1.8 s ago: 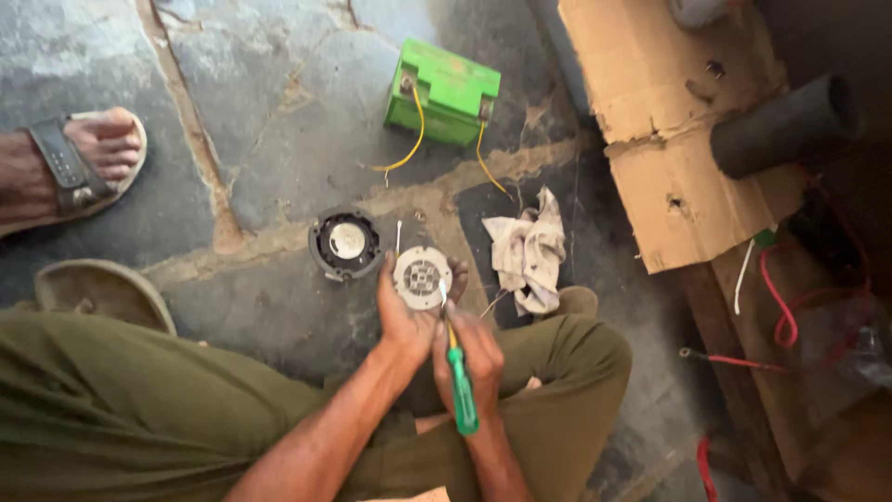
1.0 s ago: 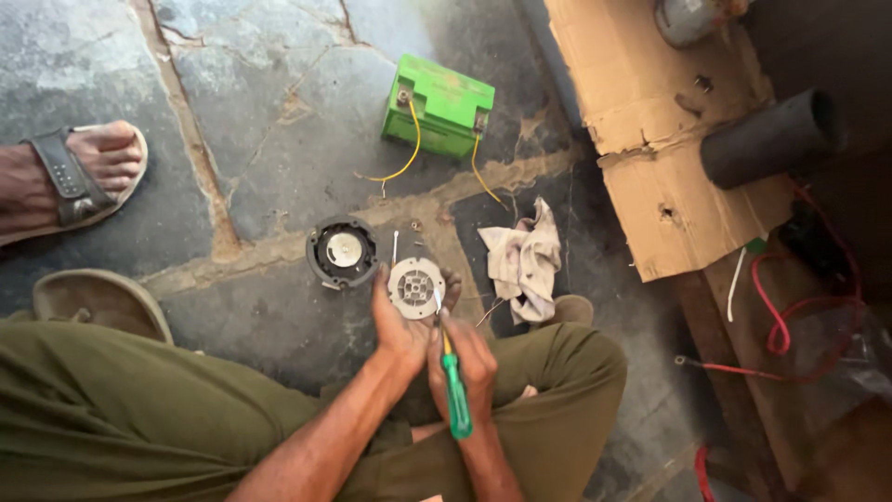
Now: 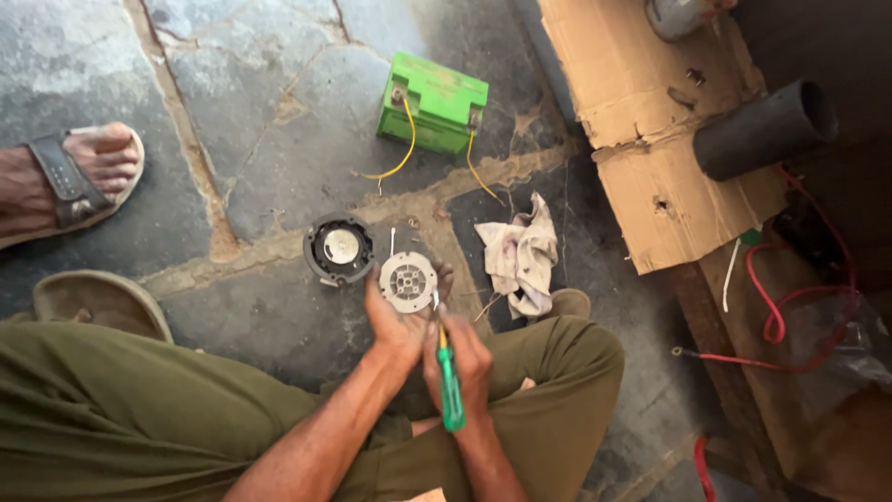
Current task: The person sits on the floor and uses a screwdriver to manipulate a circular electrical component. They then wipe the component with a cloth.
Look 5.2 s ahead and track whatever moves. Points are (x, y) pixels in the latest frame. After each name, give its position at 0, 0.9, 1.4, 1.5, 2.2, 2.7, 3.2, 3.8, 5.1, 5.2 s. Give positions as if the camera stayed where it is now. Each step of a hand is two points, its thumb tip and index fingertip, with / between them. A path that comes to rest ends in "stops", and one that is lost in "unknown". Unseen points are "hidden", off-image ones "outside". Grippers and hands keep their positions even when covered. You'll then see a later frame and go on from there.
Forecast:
round grey disc with grid pattern: (407, 282) (404, 280) (402, 278) (407, 277) (416, 273) (423, 274) stops
green-handled screwdriver: (446, 361) (444, 364) (441, 365) (448, 347) (429, 372) (432, 366) (434, 374) (434, 368) (435, 363) (434, 373)
left hand: (374, 266)/(421, 257) (373, 264)/(418, 255) (371, 262)/(420, 254) (370, 260)/(420, 256) (379, 252)/(431, 254) (390, 255)/(441, 255) (390, 257)/(439, 256) (394, 260)/(447, 263) (393, 258)/(432, 255) (391, 260)/(435, 258)
right hand: (434, 327)/(441, 310) (432, 326)/(438, 310) (428, 323)/(434, 308) (434, 320)/(440, 300) (412, 336)/(416, 314) (418, 334)/(424, 315) (415, 341)/(421, 323) (417, 335)/(422, 317) stops

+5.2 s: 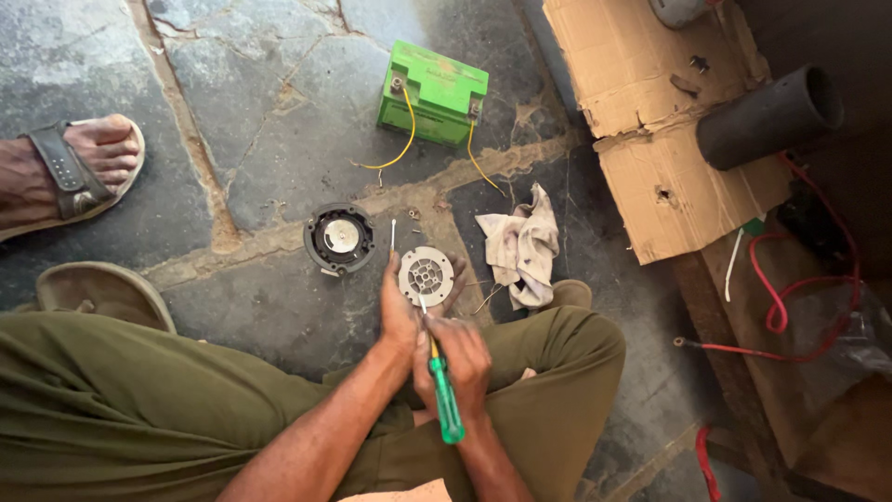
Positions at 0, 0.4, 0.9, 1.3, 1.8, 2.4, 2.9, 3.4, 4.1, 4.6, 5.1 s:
left hand: (394, 256)/(438, 254) (393, 257)/(435, 254) (392, 255)/(434, 250) (390, 255)/(434, 251) (402, 255)/(453, 261) (403, 258)/(455, 263) (400, 259)/(451, 263) (382, 250)/(430, 250) (386, 254)/(438, 261) stops

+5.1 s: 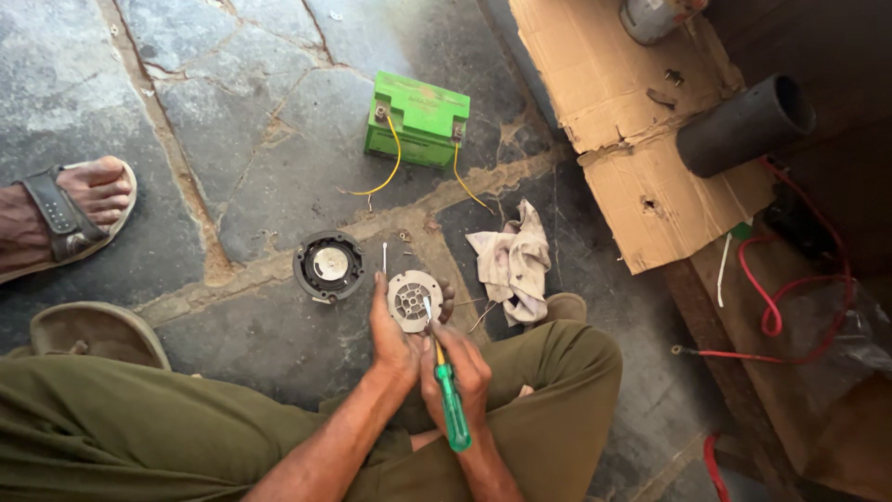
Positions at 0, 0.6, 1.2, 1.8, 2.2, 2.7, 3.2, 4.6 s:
green-handled screwdriver: (443, 375) (498, 355) (532, 328) (507, 329) (443, 339) (430, 347) stops
left hand: (376, 276)/(430, 279) (412, 277)/(425, 286) (424, 293)/(400, 271) (413, 336)/(400, 272) (418, 322)/(395, 264) (408, 314)/(393, 267) (418, 313)/(392, 272) (410, 309)/(390, 276)
right hand: (432, 346)/(437, 326) (479, 319)/(481, 315) (488, 339)/(528, 289) (499, 334)/(513, 283) (440, 357)/(450, 321) (426, 372)/(428, 337) (424, 386)/(425, 333) (420, 390)/(422, 339)

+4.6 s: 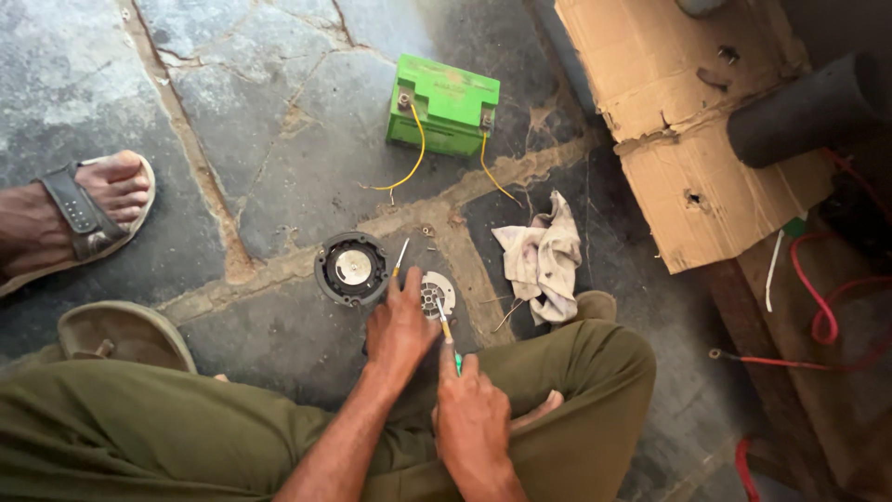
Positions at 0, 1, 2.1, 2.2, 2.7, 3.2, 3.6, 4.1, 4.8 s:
black-handled screwdriver: (394, 273) (394, 273) (394, 273) (394, 273) (391, 284) (392, 285) (381, 288) stops
right hand: (448, 397)/(450, 344) (450, 389)/(453, 337) (452, 385)/(451, 336) (452, 388)/(451, 337) (456, 386)/(459, 346) (464, 382)/(469, 344) (462, 387)/(465, 347) (458, 393)/(460, 353) (459, 399)/(460, 355)

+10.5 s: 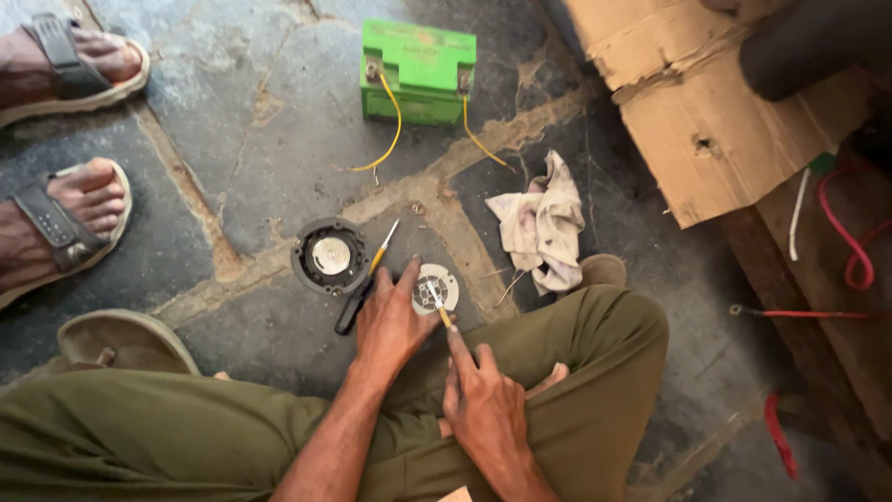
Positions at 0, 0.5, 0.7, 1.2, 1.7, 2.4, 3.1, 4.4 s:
round grey disc with grid pattern: (432, 290) (434, 288) (434, 289) (433, 290) (436, 296) (420, 291) (438, 321) (430, 287)
green-handled screwdriver: (452, 332) (450, 329) (451, 328) (450, 331) (452, 340) (467, 347) (547, 454) (480, 346)
left hand: (445, 316)/(414, 261) (438, 313)/(416, 261) (438, 314)/(416, 261) (446, 317)/(414, 264) (447, 318)/(415, 265) (438, 313)/(405, 274) (357, 292)/(457, 263) (398, 258)/(440, 259)
right hand: (452, 369)/(452, 331) (451, 372)/(451, 331) (451, 371)/(451, 331) (450, 377)/(452, 327) (453, 381)/(453, 331) (466, 365)/(489, 343) (495, 429)/(508, 396) (452, 326)/(463, 303)

